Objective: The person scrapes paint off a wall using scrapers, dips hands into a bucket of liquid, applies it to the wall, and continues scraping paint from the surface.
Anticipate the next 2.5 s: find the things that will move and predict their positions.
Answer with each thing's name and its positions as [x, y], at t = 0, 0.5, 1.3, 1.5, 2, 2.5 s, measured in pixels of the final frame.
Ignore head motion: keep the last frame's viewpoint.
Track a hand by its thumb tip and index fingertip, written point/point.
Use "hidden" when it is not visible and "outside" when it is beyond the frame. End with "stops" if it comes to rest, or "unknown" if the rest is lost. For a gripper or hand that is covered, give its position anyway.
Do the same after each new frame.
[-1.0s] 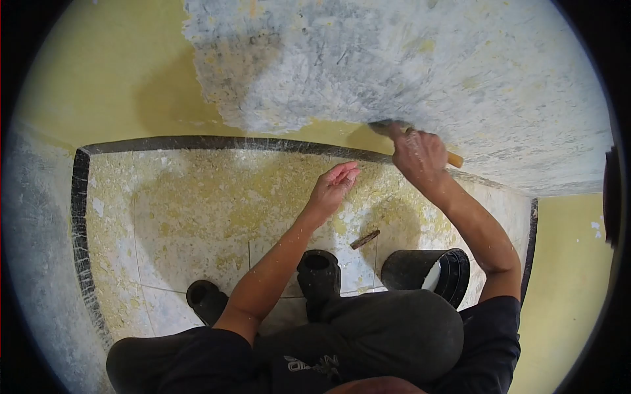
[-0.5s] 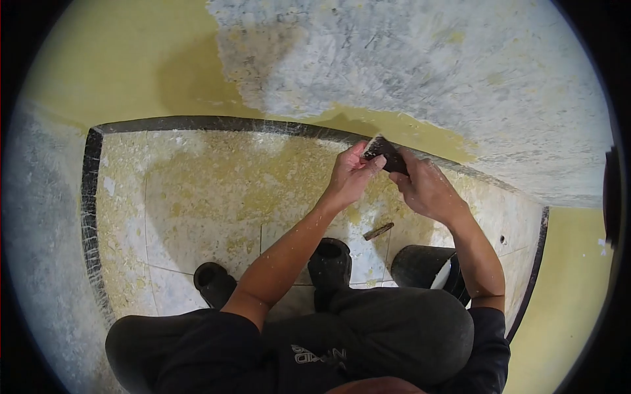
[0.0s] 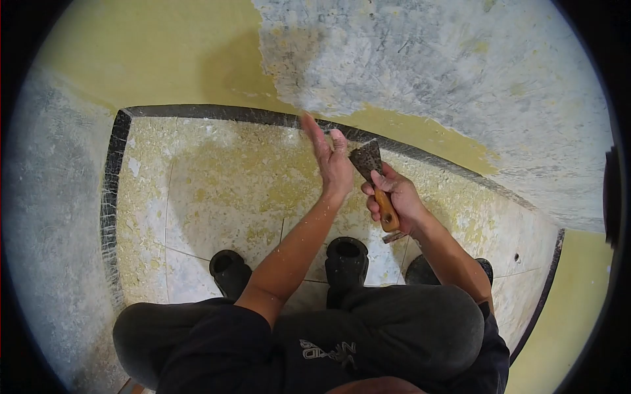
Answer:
paint scraper with wooden handle: [378, 185] [415, 206] [344, 161] [332, 148] [327, 137] [330, 137]
left hand: [335, 127]/[316, 116] [323, 114]/[284, 111] [333, 132]/[339, 134] [321, 122]/[325, 123] [316, 111]/[321, 117] [319, 108]/[322, 114]
right hand: [373, 171]/[370, 172] [415, 197]/[412, 198] [341, 143]/[337, 149] [329, 128]/[325, 132] [319, 120]/[313, 119] [322, 118]/[321, 119]

